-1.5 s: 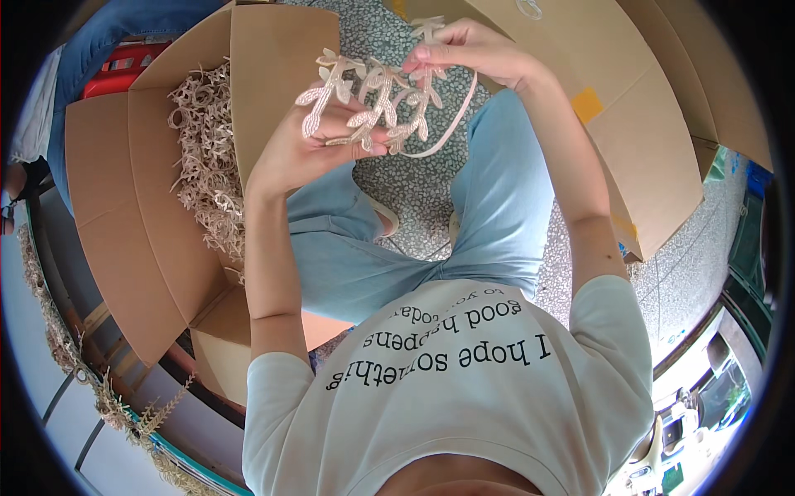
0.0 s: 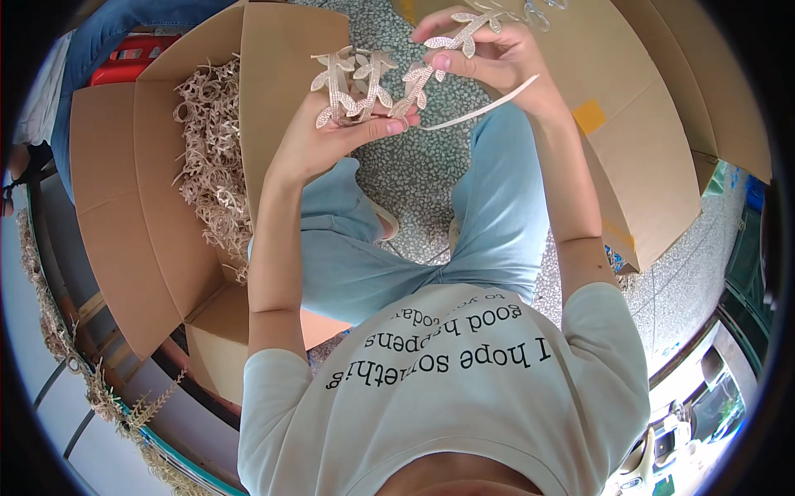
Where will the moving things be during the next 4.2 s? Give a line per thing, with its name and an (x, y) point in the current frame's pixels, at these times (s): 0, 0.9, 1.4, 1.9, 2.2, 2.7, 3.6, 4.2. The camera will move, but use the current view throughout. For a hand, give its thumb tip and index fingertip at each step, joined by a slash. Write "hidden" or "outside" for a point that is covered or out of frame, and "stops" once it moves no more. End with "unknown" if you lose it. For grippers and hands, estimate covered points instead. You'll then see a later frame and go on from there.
beige leaf-patterned ribbon: (385, 84) (387, 81) (385, 95) (390, 83) (397, 89) (397, 103) (387, 84) (395, 87)
left hand: (399, 125)/(401, 106) (390, 137)/(393, 98) (238, 78)/(381, 95) (402, 113)/(402, 105) (409, 129)/(414, 121) (409, 155)/(416, 134) (402, 124)/(405, 107) (403, 137)/(404, 113)
right hand: (445, 84)/(440, 63) (414, 75)/(408, 29) (426, 88)/outside (462, 40)/(440, 26) (461, 35)/(445, 4) (427, 49)/(414, 48) (426, 48)/(412, 40) (459, 51)/(443, 46)

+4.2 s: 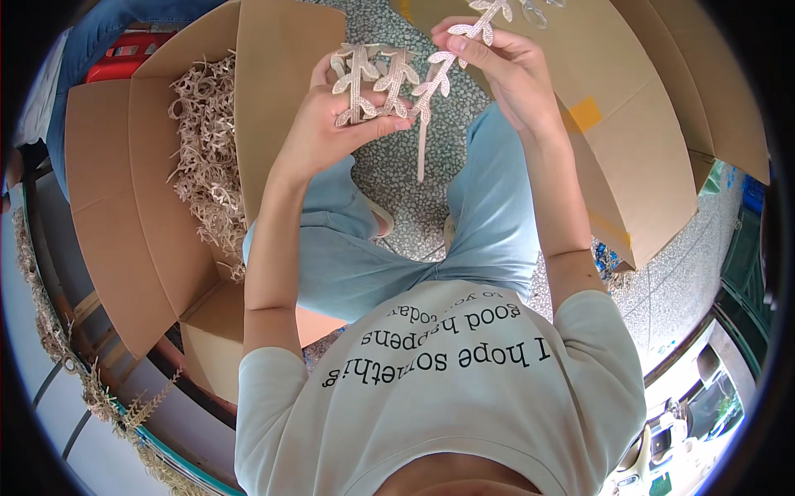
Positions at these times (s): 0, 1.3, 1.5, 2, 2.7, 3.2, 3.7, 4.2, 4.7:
beige leaf-patterned ribbon: (393, 82) (379, 69) (376, 66) (387, 71) (385, 62) (380, 68) (381, 67) (384, 73) (388, 71)
left hand: (400, 132)/(401, 108) (391, 106)/(398, 91) (392, 98)/(395, 79) (400, 112)/(398, 100) (409, 102)/(413, 82) (406, 110)/(408, 91) (400, 109)/(404, 93) (398, 118)/(402, 102) (402, 118)/(405, 107)
right hand: (457, 46)/(441, 41) (395, 78)/(380, 48) (423, 35)/(414, 27) (442, 39)/(429, 38) (422, 51)/(423, 22) (449, 36)/(439, 34) (460, 37)/(453, 29) (439, 46)/(430, 44) (472, 24)/(461, 9)

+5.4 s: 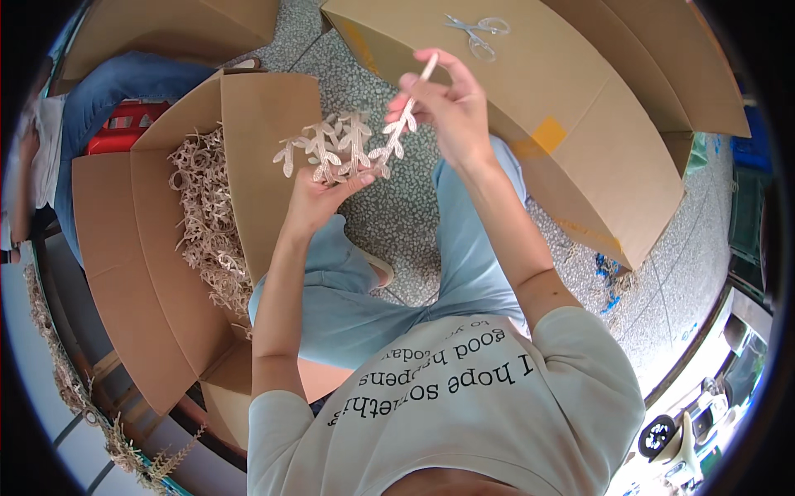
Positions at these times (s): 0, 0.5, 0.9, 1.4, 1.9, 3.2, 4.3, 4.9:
beige leaf-patterned ribbon: (345, 146) (256, 126) hidden hidden hidden hidden hidden hidden
beige leaf-patterned ribbon: hidden hidden hidden hidden (183, 286) (179, 252) (334, 113) (347, 100)
left hand: (366, 178)/(366, 165) (258, 147)/(252, 133) unknown
right hand: (408, 74)/(408, 53) (462, 65)/(475, 42) (468, 55)/(479, 34) (481, 47)/(488, 30) (333, 55)/(334, 34) (274, 167)/(266, 159) (350, 121)/(349, 101) (353, 123)/(345, 116)

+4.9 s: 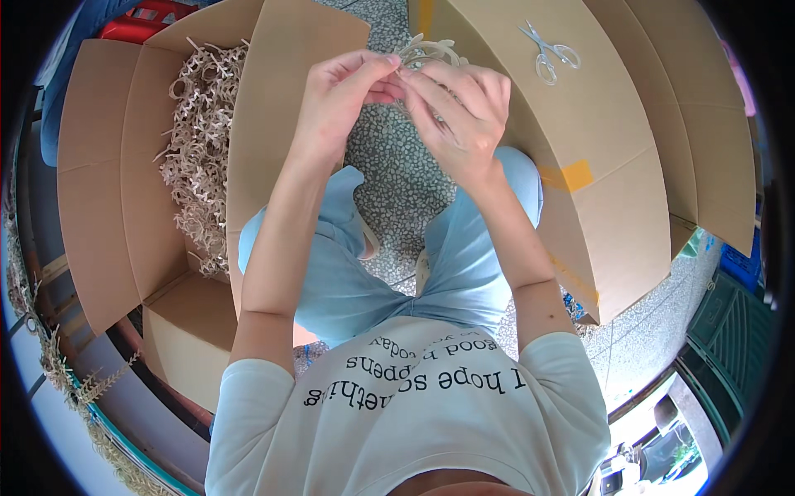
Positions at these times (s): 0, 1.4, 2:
beige leaf-patterned ribbon: (420, 60) (410, 135) (467, 113)
thin coiled beige strip: hidden (396, 77) (361, 98)
left hand: (393, 59)/(403, 71) (378, 49)/(399, 66) (268, 43)/(268, 46)
right hand: (414, 85)/(413, 74) (444, 111)/(445, 100) (703, 225)/(696, 223)

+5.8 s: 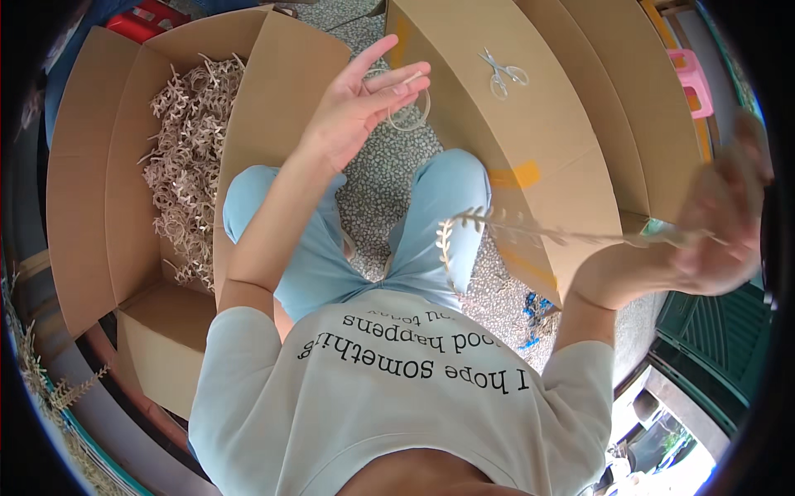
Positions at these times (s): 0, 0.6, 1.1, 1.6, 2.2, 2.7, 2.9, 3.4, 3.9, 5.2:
beige leaf-patterned ribbon: hidden (385, 189) (405, 156) (360, 124) (370, 100) (386, 101) (380, 95) (362, 99) (305, 38) (296, 29)
thin coiled beige strip: (407, 107) (372, 57) (384, 16) (381, 28) (349, 11) (365, 7) (374, 9) (360, 16) (311, 17) outside
small clear-handled scissors: (501, 73) (501, 73) (501, 73) (506, 77) (430, 35) (448, 39) (487, 24) (482, 42) stops
left hand: (403, 87)/(395, 48) (399, 76)/(401, 60) (395, 30)/(397, 25) (374, 24)/(387, 22) (387, 24)/(397, 19) (403, 29)/(410, 23) (401, 20)/(409, 20) (344, 7)/(353, 8) (289, 18)/(296, 13) (265, 28)/(283, 19)

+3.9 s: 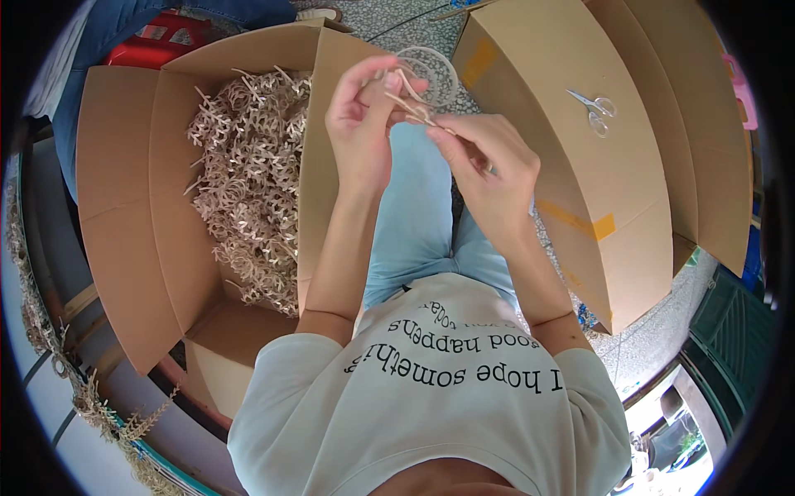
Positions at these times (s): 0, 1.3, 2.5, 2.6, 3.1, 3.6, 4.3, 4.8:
beige leaf-patterned ribbon: (420, 115) (421, 122) (425, 116) (427, 115) (424, 107) (422, 111) (426, 170) (417, 154)
thin coiled beige strip: (420, 77) (413, 70) (441, 78) (440, 77) (424, 86) (428, 105) (424, 195) (401, 168)
left hand: (390, 79)/(395, 65) (377, 119)/(396, 98) (403, 111)/(409, 86) (400, 112)/(410, 88) (384, 100)/(394, 85) (374, 102)/(387, 85) (401, 174)/(406, 166) (365, 151)/(370, 150)
right hand: (441, 136)/(447, 123) (443, 135)/(455, 126) (443, 133)/(457, 126) (445, 133)/(457, 124) (458, 128)/(467, 114) (462, 119)/(470, 106) (438, 171)/(436, 163) (458, 162)/(454, 150)

